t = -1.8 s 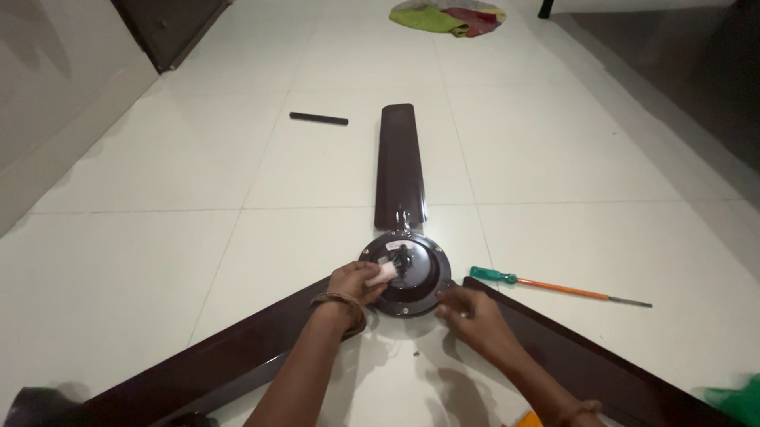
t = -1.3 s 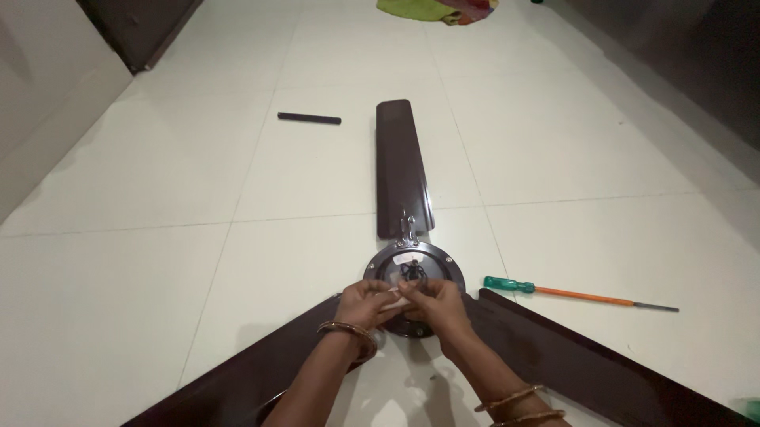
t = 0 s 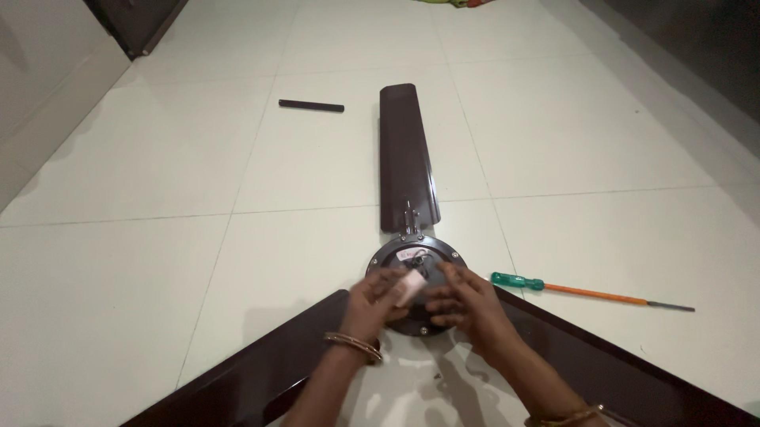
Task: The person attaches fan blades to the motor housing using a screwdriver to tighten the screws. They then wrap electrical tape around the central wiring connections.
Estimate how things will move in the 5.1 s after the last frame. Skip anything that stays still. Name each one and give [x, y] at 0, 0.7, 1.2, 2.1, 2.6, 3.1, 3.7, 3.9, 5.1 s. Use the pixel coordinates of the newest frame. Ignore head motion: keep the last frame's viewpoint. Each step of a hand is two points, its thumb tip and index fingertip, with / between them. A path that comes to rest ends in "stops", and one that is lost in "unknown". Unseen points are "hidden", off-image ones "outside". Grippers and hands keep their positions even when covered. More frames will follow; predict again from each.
pale pink cylindrical capacitor: [410, 286] [448, 272] [444, 269] [438, 269] [438, 279] [439, 268] [438, 283] stops
left hand: [403, 289]/[404, 273] [403, 292]/[411, 271] [402, 266]/[403, 254] [416, 265]/[414, 260] [412, 269]/[414, 258] [421, 290]/[414, 263] [413, 305]/[407, 278] [406, 316]/[396, 298] [409, 339]/[413, 333]
right hand: [447, 272]/[435, 272] [449, 262]/[443, 259] [446, 257]/[438, 261] [437, 255]/[430, 263] [438, 269]/[436, 267] [436, 267]/[439, 260] [461, 305]/[462, 291] [446, 385]/[441, 368] [446, 387]/[452, 383]

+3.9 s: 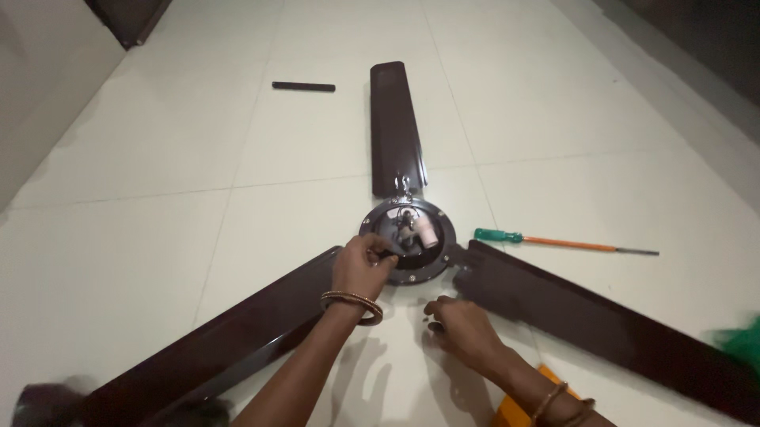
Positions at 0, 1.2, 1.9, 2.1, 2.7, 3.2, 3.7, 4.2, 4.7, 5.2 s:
pale pink cylindrical capacitor: [425, 230] [425, 230] [425, 230] [425, 230] [425, 230] [424, 234] [427, 226] [419, 218] stops
left hand: [394, 261]/[384, 246] [398, 281]/[402, 276] [433, 255]/[433, 259] [429, 244]/[430, 251] [395, 210]/[399, 198] [398, 229]/[404, 211] [404, 228]/[402, 222] [406, 226]/[408, 216] [402, 220]/[401, 213] [405, 235]/[410, 220]
right hand: [434, 324]/[429, 310] [434, 325]/[440, 322] [441, 263]/[440, 251] [435, 253]/[436, 250] [466, 237]/[455, 241] [415, 251]/[432, 250] [429, 241]/[444, 228] [421, 231]/[436, 224] stops

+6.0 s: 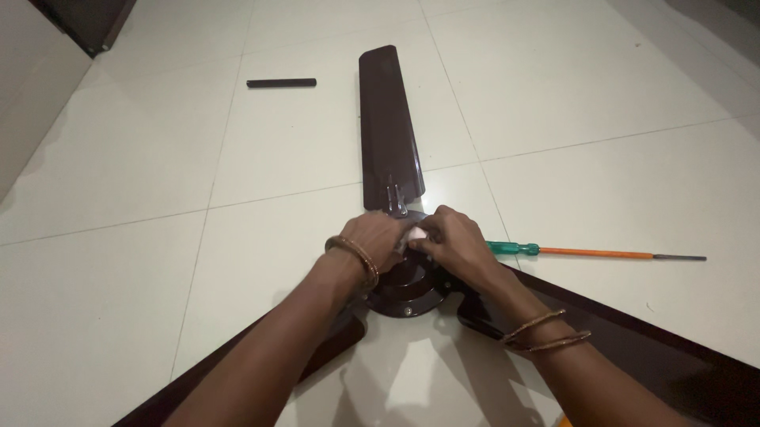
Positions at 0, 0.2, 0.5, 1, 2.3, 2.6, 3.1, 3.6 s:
left hand: [396, 256]/[412, 222] [393, 263]/[411, 221] [391, 261]/[395, 235] [396, 260]/[405, 223] stops
right hand: [413, 245]/[422, 231] [414, 242]/[419, 228] [444, 234]/[438, 226] [417, 256]/[417, 250] [420, 253]/[416, 249] [421, 254]/[416, 252] [425, 251]/[420, 250] [421, 256]/[419, 254]

